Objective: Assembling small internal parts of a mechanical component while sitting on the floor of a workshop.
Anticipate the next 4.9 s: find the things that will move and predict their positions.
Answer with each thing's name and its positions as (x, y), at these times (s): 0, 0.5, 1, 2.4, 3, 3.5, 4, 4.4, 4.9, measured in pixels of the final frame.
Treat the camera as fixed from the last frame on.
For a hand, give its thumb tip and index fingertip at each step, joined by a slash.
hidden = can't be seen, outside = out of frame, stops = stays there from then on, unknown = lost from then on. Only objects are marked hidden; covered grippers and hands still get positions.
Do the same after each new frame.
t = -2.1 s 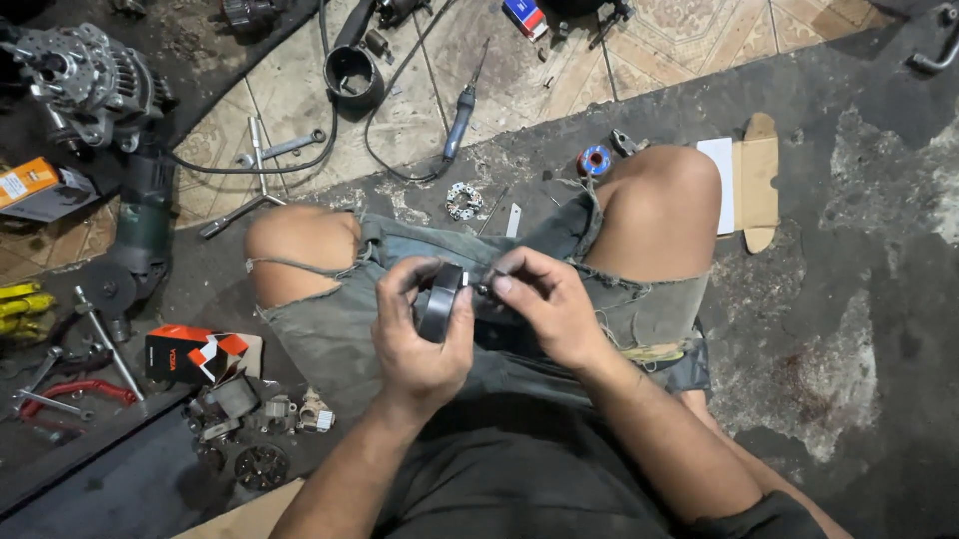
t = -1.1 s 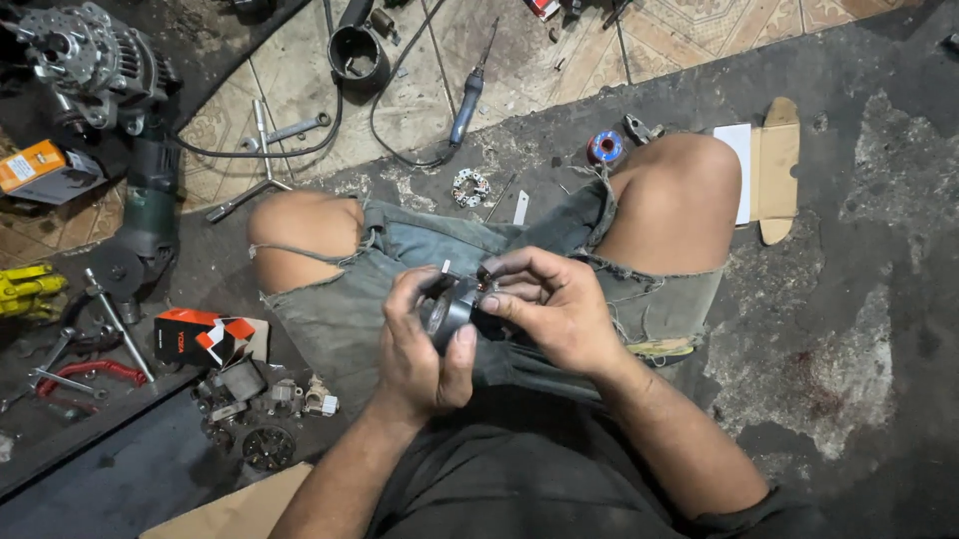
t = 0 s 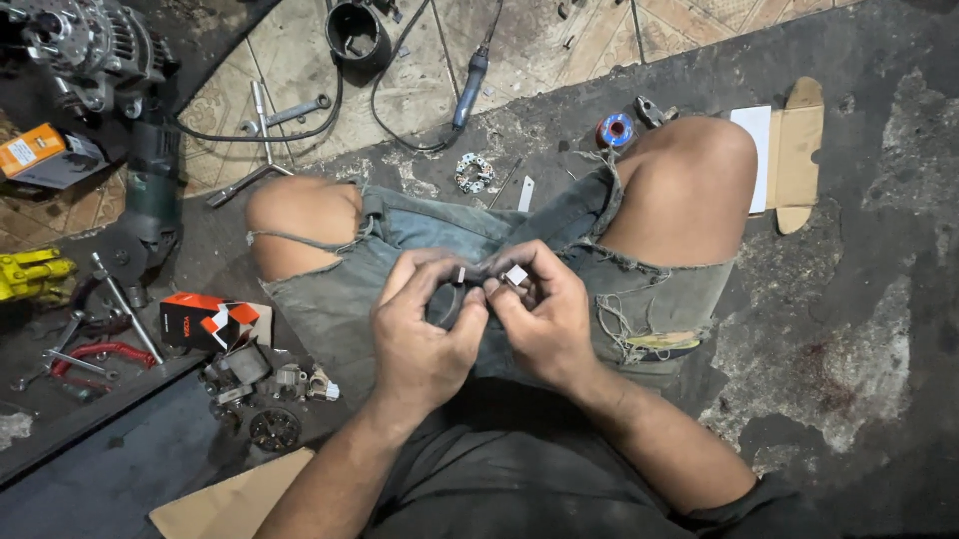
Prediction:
roll of black electrical tape: (444, 302) (443, 305) (439, 308) (466, 313) (494, 279) (512, 262) (534, 285) (525, 301) (532, 298)
small carbon brush assembly with wire leads: (490, 279) (486, 285) (492, 288) (508, 305) (552, 297) (534, 314) (518, 318) (547, 283) (544, 269)
left hand: (480, 293)/(475, 272) (478, 290)/(473, 278) (474, 295)/(470, 282) (490, 312)/(479, 281) (516, 314)/(462, 272) (533, 319)/(519, 307) (528, 318)/(510, 305) (502, 314)/(478, 283) (530, 333)/(527, 322)
right hand: (495, 286)/(493, 274) (488, 285)/(485, 279) (484, 298)/(483, 286) (517, 316)/(507, 288) (549, 298)/(551, 279) (546, 303)/(548, 292) (552, 315)/(539, 294) (556, 285)/(549, 274) (552, 273)/(548, 260)

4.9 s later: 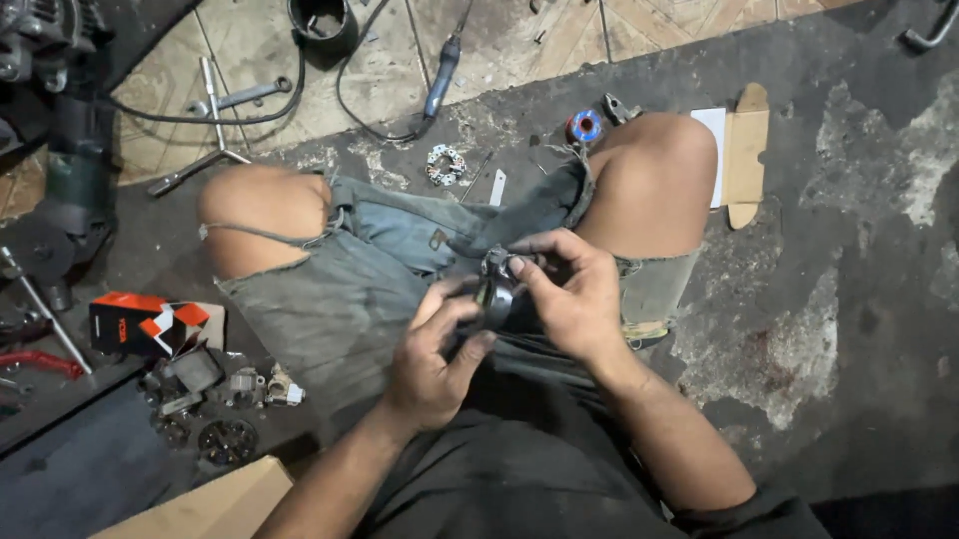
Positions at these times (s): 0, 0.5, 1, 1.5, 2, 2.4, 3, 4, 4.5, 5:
roll of black electrical tape: (496, 295) (489, 292) (495, 297) (450, 309) (453, 335) (451, 331) (449, 336) (448, 342) (439, 344) (467, 330)
small carbon brush assembly with wire leads: (506, 265) (502, 253) (475, 271) (492, 294) (493, 318) (480, 312) (483, 316) (495, 315) (487, 302) (499, 302)
left hand: (495, 330)/(490, 320) (467, 313)/(477, 310) (491, 352)/(480, 314) (480, 337)/(440, 247) (479, 356)/(477, 302) (471, 340)/(469, 296) (472, 346)/(469, 317) (477, 338)/(479, 319) (471, 333)/(468, 302) (493, 331)/(484, 307)
right hand: (514, 269)/(510, 256) (525, 272)/(521, 252) (517, 279)/(495, 248) (501, 306)/(486, 280) (500, 334)/(497, 318) (494, 326)/(486, 315) (493, 330)/(488, 322) (496, 314)/(496, 304) (487, 313)/(477, 310) (502, 315)/(493, 304)

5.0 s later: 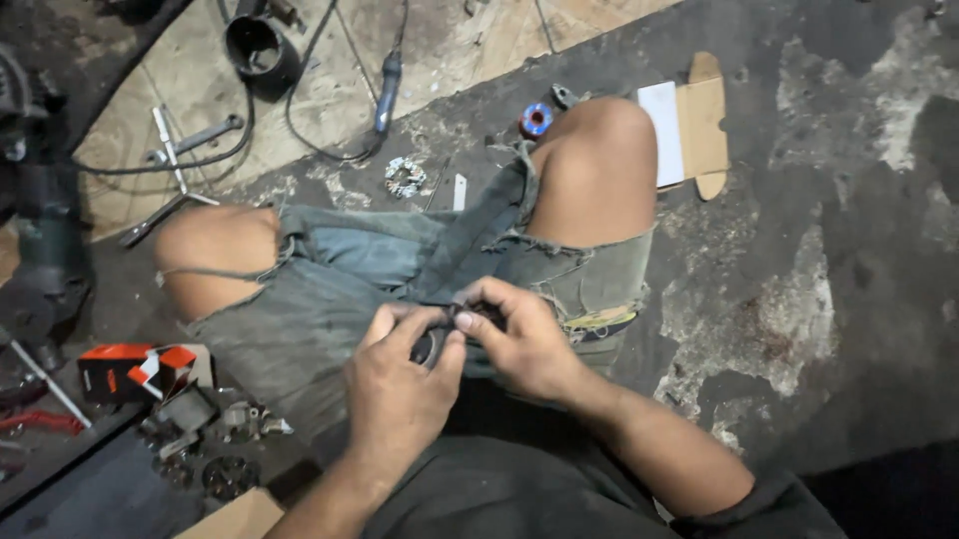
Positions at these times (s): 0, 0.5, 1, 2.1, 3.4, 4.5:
roll of black electrical tape: (429, 346) (430, 372) (450, 449) (409, 352) (416, 357) (428, 356)
small carbon brush assembly with wire leads: (462, 314) (467, 339) (472, 405) (467, 328) (458, 325) (467, 315)
left hand: (454, 344)/(443, 321) (455, 373)/(440, 337) (467, 450)/(468, 430) (446, 339)/(446, 321) (454, 356)/(450, 333) (457, 356)/(450, 325)
right hand: (466, 327)/(457, 317) (469, 368)/(466, 348) (490, 444)/(486, 427) (467, 363)/(469, 322) (479, 360)/(486, 348) (467, 343)/(470, 323)

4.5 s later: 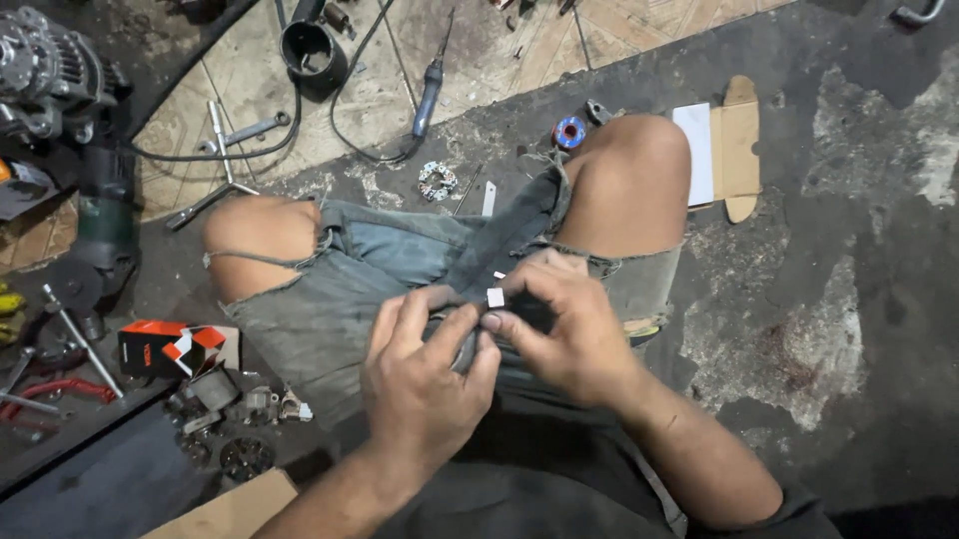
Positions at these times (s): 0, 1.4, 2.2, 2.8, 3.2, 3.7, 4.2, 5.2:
roll of black electrical tape: (456, 338) (468, 472) (297, 478) (448, 424) (470, 407) (474, 390) (466, 406) (419, 391)
small carbon brush assembly with wire leads: (496, 301) (504, 443) (561, 458) (524, 410) (518, 397) (513, 378) (505, 386) (500, 341)
left hand: (484, 340)/(479, 309) (493, 474)/(489, 433) (334, 458)/(333, 445) (488, 433)/(491, 377) (497, 413)/(500, 372) (496, 390)/(494, 355) (505, 407)/(486, 353) (404, 377)/(416, 348)
right hand: (494, 328)/(498, 310) (510, 459)/(526, 452) (601, 479)/(581, 470) (564, 408)/(541, 386) (545, 399)/(530, 375) (540, 389)/(527, 352) (526, 386)/(515, 378) (503, 355)/(503, 339)

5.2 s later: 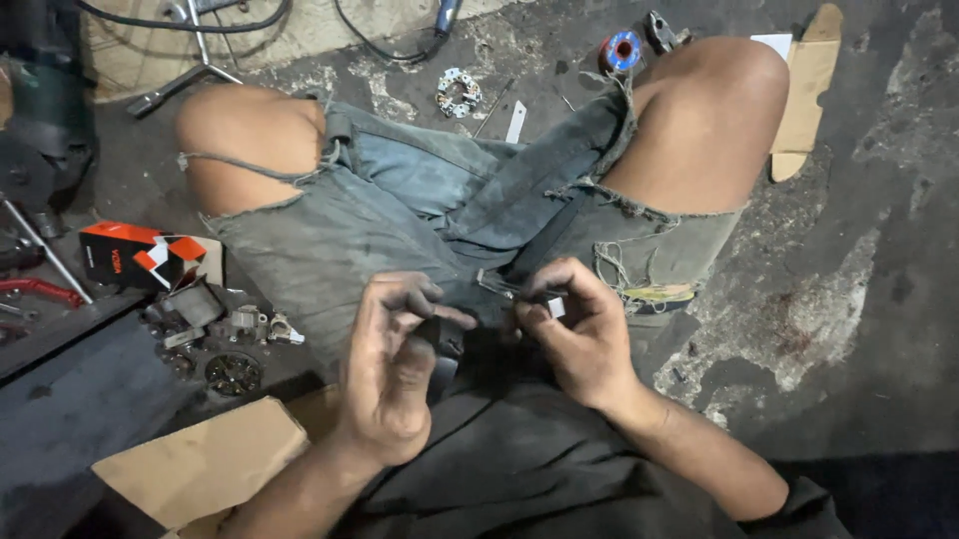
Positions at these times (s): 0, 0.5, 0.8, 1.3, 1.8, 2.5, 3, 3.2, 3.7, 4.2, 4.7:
roll of black electrical tape: (439, 361) (444, 340) (464, 355) (448, 375) (462, 357) (494, 341) (484, 335) (485, 337) (470, 337) (466, 338) (452, 330)
small carbon brush assembly with wire leads: (524, 298) (484, 320) (494, 311) (506, 333) (572, 305) (533, 303) (519, 306) (521, 312) (509, 313) (508, 315) (505, 327)
left hand: (426, 350)/(433, 306) (472, 346)/(459, 309) (510, 369)/(483, 309) (467, 360)/(469, 344) (493, 356)/(494, 341) (539, 316)/(537, 316) (520, 315)/(513, 297) (522, 323)/(510, 292) (510, 319)/(497, 308) (511, 320)/(495, 309) (500, 335)/(476, 296)
right hand: (525, 313)/(529, 298) (481, 354)/(477, 325) (499, 331)/(493, 325) (526, 346)/(518, 342) (573, 318)/(571, 300) (544, 314)/(545, 305) (527, 311)/(541, 295) (525, 314)/(535, 294) (521, 321)/(532, 317) (515, 324)/(509, 318) (514, 328)/(506, 327)

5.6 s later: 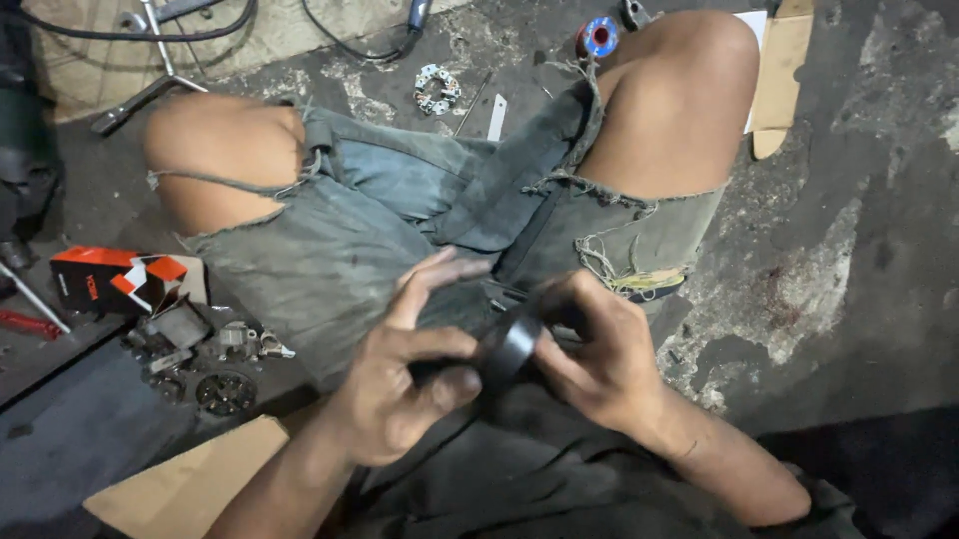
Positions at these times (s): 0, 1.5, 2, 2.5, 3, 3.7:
roll of black electrical tape: (509, 349) (452, 289) (448, 271) (472, 293) (498, 409) (508, 331)
small carbon brush assembly with wire leads: (512, 304) (486, 300) (458, 313) (431, 331) (470, 346) (503, 357)
left hand: (480, 389)/(478, 362) (447, 349)/(463, 313) (427, 321)/(434, 296) (427, 339)/(430, 312) (450, 380)/(459, 340) (452, 380)/(462, 356)
right hand: (534, 335)/(540, 315) (502, 308)/(487, 269) (478, 297)/(470, 239) (502, 323)/(488, 276) (510, 405)/(522, 373) (504, 378)/(463, 301)

